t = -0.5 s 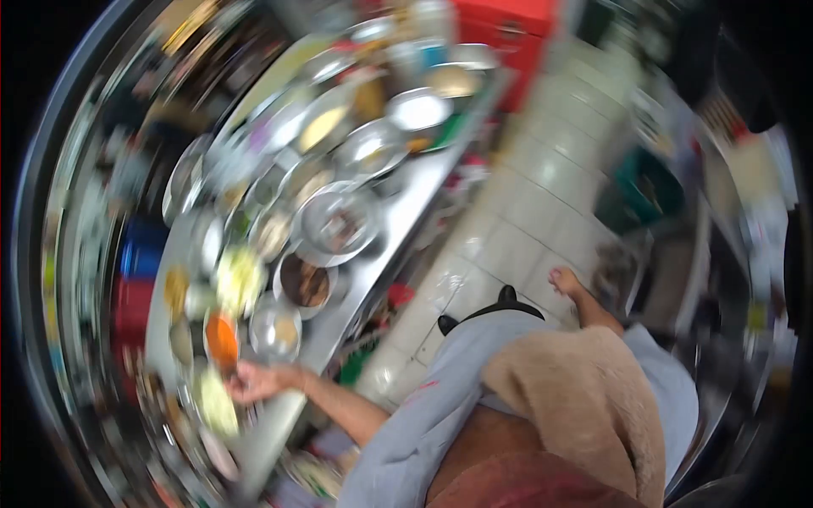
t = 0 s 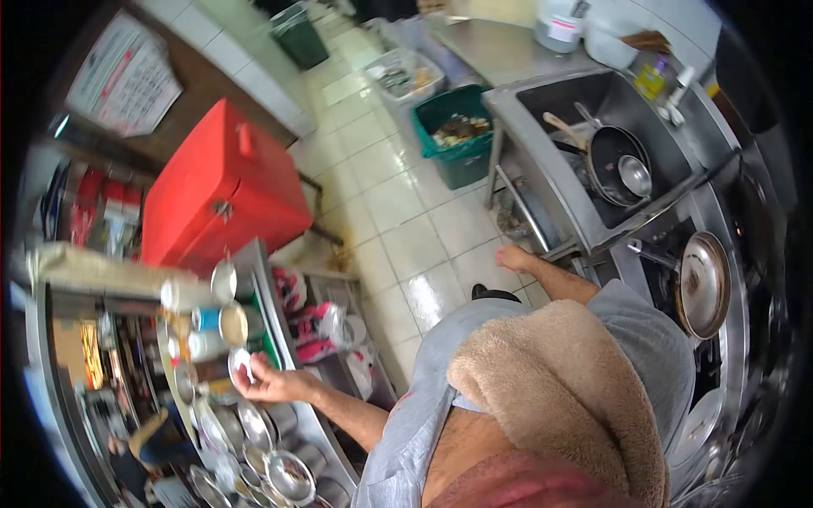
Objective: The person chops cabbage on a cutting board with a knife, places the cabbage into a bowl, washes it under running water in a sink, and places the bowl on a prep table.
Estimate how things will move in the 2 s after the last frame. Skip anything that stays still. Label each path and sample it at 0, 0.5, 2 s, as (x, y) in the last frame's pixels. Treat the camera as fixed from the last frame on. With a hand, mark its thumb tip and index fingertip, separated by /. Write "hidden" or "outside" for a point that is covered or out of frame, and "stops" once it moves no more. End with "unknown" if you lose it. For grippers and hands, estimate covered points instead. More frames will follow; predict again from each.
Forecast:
left hand: (248, 364)/(235, 370) (389, 124)/(383, 119) (554, 26)/(556, 23)
right hand: (497, 263)/(495, 260) (506, 140)/(502, 140) (664, 120)/(670, 131)

